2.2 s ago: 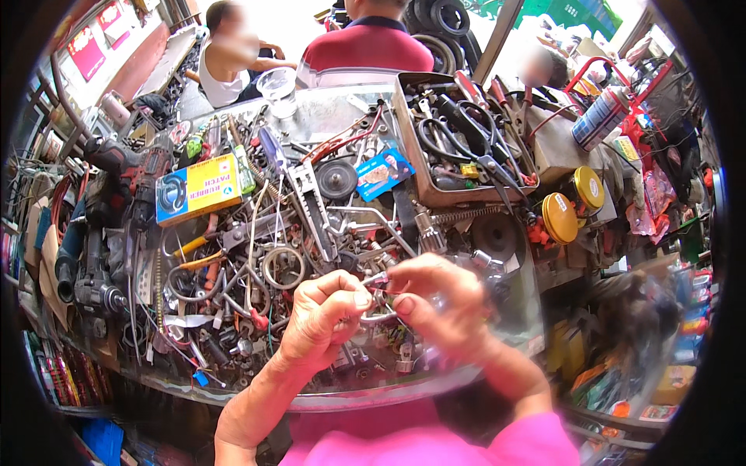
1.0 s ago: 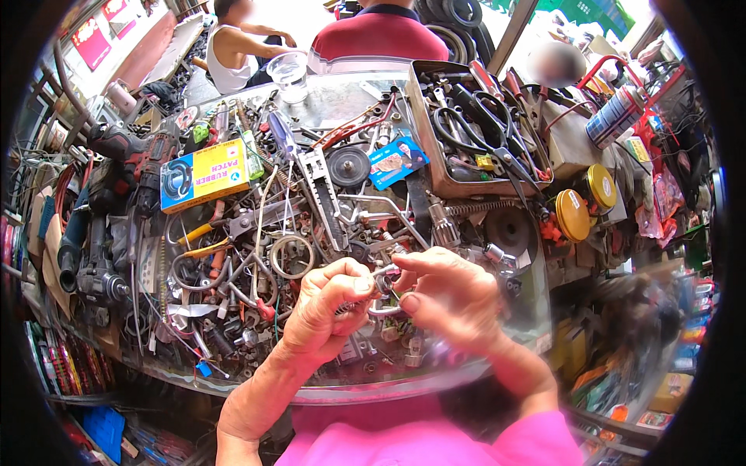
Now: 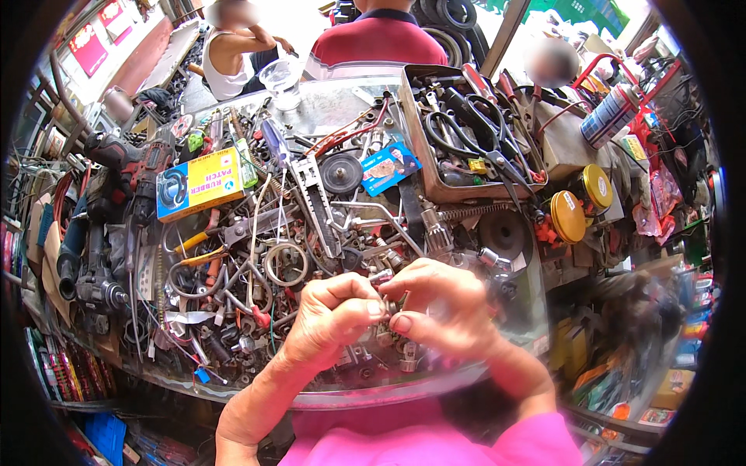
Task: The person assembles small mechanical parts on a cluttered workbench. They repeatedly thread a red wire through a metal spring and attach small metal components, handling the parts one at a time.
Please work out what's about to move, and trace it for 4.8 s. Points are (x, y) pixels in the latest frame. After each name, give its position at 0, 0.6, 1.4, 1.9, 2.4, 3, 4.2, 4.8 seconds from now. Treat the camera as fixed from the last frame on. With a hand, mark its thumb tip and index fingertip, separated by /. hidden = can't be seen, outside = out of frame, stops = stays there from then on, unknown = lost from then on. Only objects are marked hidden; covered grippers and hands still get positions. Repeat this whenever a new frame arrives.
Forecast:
metal coil spring on a rod: (366, 319) (362, 320) (361, 318) (355, 319) (352, 318) (359, 318) (379, 283) (391, 255)
left hand: (379, 305)/(376, 309) (373, 301)/(371, 302) (373, 300)/(371, 302) (366, 299)/(368, 302) (363, 297)/(364, 299) (368, 298)/(372, 300) (338, 283)/(373, 268) (342, 266)/(372, 249)
right hand: (393, 315)/(388, 290) (385, 326)/(383, 288) (383, 322)/(385, 291) (379, 324)/(383, 288) (381, 318)/(383, 289) (382, 319)/(388, 290) (408, 278)/(411, 257) (421, 258)/(422, 237)

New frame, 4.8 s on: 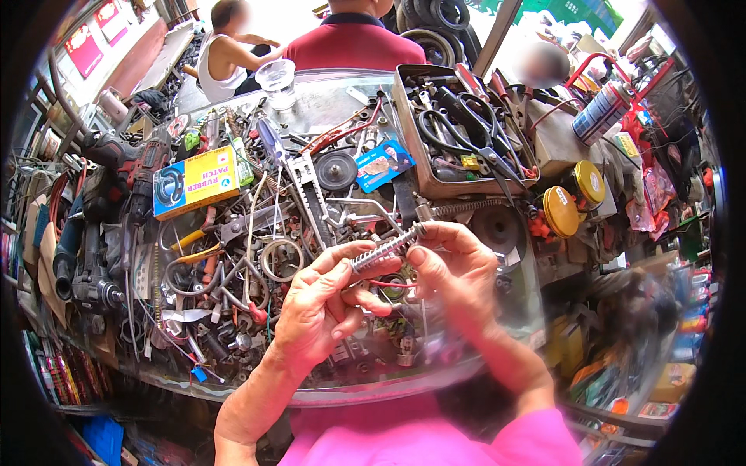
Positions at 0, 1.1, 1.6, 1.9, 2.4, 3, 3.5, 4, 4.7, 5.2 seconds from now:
metal coil spring on a rod: (386, 249) (369, 292) (364, 305) (359, 310) (358, 319) (358, 316) (356, 314) (358, 314) (361, 306) (356, 303)
left hand: (339, 260)/(368, 244) (367, 283)/(376, 267) (366, 291)/(378, 283) (361, 289)/(373, 293) (357, 304)/(370, 312) (361, 296)/(372, 302) (357, 295)/(375, 301) (360, 294)/(370, 309) (361, 302)/(366, 305) (350, 294)/(361, 305)
right hand: (415, 251)/(416, 232) (398, 283)/(399, 261) (388, 294)/(382, 270) (384, 304)/(377, 271) (379, 321)/(386, 298) (382, 308)/(382, 281) (383, 315)/(374, 287) (380, 311)/(379, 286) (379, 306)/(386, 294) (379, 314)/(378, 277)

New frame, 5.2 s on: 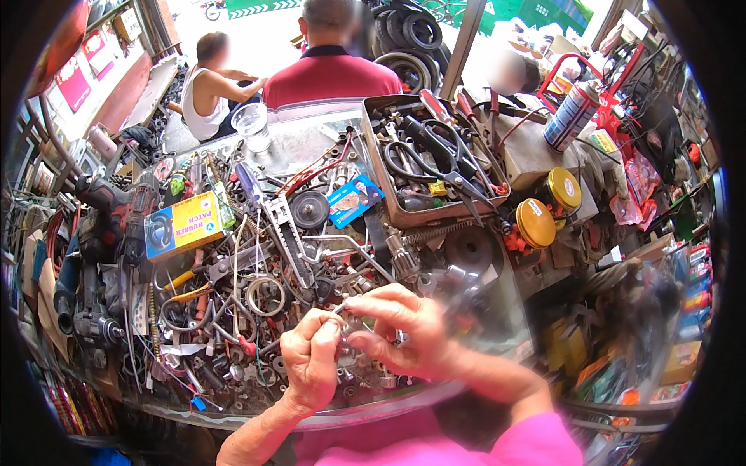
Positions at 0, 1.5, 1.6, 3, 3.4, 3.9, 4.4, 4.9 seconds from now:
metal coil spring on a rod: (336, 332) (348, 313) (349, 315) (348, 318) (348, 321) (348, 324) (348, 326) (347, 294)
left hand: (328, 324)/(341, 333) (346, 315)/(355, 311) (349, 316)/(354, 312) (346, 315)/(358, 310) (347, 317)/(352, 313) (343, 316)/(353, 326) (342, 318)/(356, 326) (257, 287)/(348, 276)
right hand: (356, 341)/(351, 308) (365, 311)/(363, 301) (365, 312)/(362, 301) (366, 314)/(364, 297) (362, 322)/(358, 304) (361, 328)/(356, 308) (360, 327)/(355, 308) (385, 280)/(378, 272)

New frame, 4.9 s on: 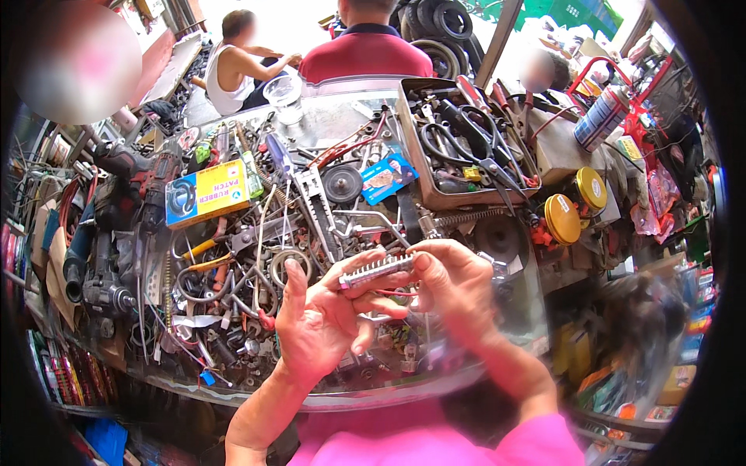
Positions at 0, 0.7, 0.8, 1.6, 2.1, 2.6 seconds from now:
metal coil spring on a rod: (378, 270) (370, 262) (371, 268) (382, 286) (391, 279) (390, 287)
left hand: (285, 257)/(380, 253) (359, 272)/(355, 246) (356, 277)/(355, 256) (368, 303)/(368, 279) (364, 295)/(363, 271) (370, 301)/(373, 277)
right hand: (418, 259)/(410, 251) (408, 268)/(406, 253) (397, 280)/(402, 252) (393, 298)/(390, 275) (396, 292)/(395, 272) (391, 294)/(389, 274)

